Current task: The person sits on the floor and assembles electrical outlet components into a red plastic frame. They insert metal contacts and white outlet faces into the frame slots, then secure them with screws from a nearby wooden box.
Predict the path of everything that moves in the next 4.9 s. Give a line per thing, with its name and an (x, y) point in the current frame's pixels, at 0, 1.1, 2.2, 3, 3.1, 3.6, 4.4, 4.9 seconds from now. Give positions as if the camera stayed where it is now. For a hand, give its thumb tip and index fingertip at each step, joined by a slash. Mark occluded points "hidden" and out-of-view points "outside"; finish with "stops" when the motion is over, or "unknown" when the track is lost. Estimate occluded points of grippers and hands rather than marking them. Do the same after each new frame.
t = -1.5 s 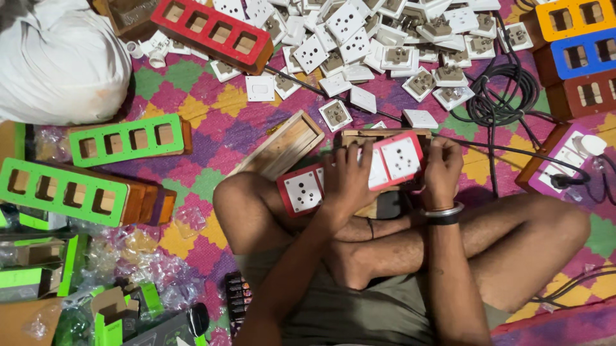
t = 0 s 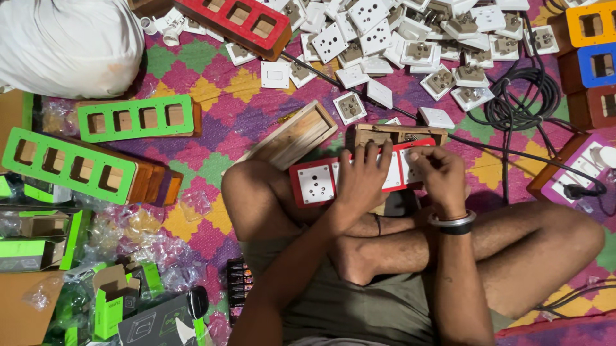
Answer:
red plastic frame fitted with white outlets: (363, 172) (364, 165) (372, 176) (337, 207) (335, 206) (330, 206) (333, 206) (336, 208)
left hand: (381, 190)/(386, 140) (397, 180)/(385, 130) (401, 190)/(445, 161) (328, 173)/(356, 168) (329, 174)/(359, 170) (329, 175)/(358, 167) (335, 178)/(359, 169) (334, 177)/(363, 167)
right hand: (414, 154)/(412, 154) (439, 151)/(428, 147) (440, 149)/(424, 141) (363, 176)/(364, 170) (363, 177)/(365, 170) (370, 162)/(370, 161) (373, 149)/(371, 151) (371, 149)/(368, 148)

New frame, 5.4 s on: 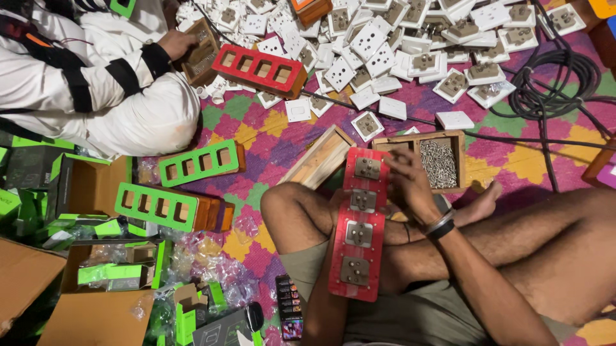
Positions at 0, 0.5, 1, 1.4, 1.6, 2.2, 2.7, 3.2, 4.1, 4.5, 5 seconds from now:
red plastic frame fitted with white outlets: (359, 223) (360, 221) (362, 224) (371, 230) (370, 230) (370, 231) (373, 233) (374, 227) (380, 220) (378, 220) (362, 210)
left hand: (358, 194)/(388, 182) (357, 198)/(385, 185) (360, 200)/(383, 187) (379, 205)/(394, 189) (379, 207)/(395, 188) (383, 205)/(393, 184) (381, 208)/(390, 182) (373, 203)/(403, 190) (367, 203)/(397, 181) (364, 200)/(394, 182) (351, 198)/(377, 178)
right hand: (396, 181)/(386, 167) (395, 175)/(395, 172) (403, 162)/(403, 160) (393, 166)/(389, 166) (393, 167)/(390, 166) (393, 171)/(394, 168) (394, 167)/(402, 162) (405, 159)/(403, 162) (407, 153)/(405, 157) (406, 153)/(404, 158) (407, 170)/(407, 166)

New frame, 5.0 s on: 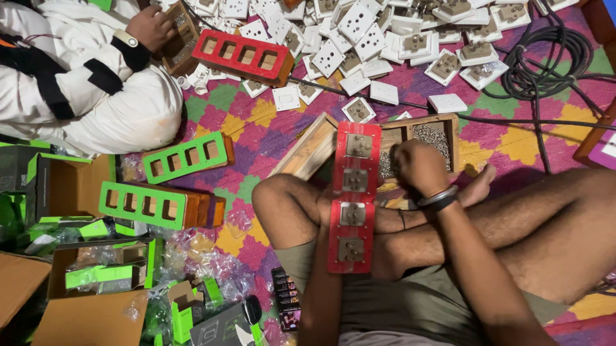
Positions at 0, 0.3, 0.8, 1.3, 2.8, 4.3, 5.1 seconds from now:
red plastic frame fitted with white outlets: (354, 197) (356, 195) (358, 197) (362, 197) (357, 192) (372, 204) (373, 206)
left hand: (344, 186)/(369, 165) (341, 187)/(365, 165) (344, 187)/(363, 161) (346, 185)/(369, 167) (341, 180)/(373, 176) (379, 197)/(375, 161) (375, 199)/(380, 162)
right hand: (399, 155)/(399, 151) (382, 178)/(385, 170) (391, 158)/(390, 158) (385, 160)/(383, 161) (389, 171)/(378, 153) (386, 165)/(385, 157) (389, 168)/(388, 158)

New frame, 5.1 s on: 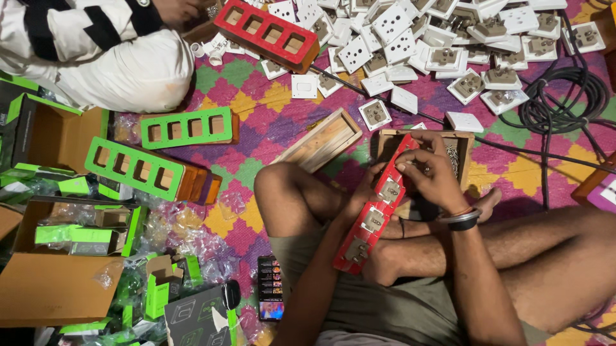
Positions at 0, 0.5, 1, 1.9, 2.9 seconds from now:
red plastic frame fitted with white outlets: (377, 204) (375, 203) (377, 206) (380, 202) (323, 131)
left hand: (381, 197)/(389, 162) (377, 198)/(386, 165) (381, 201)/(390, 165) (397, 205)/(405, 205) (313, 151)/(308, 122)
right hand: (401, 168)/(401, 159) (394, 171)/(398, 163) (399, 165)/(413, 154) (429, 143)/(428, 139) (445, 135)/(453, 126)

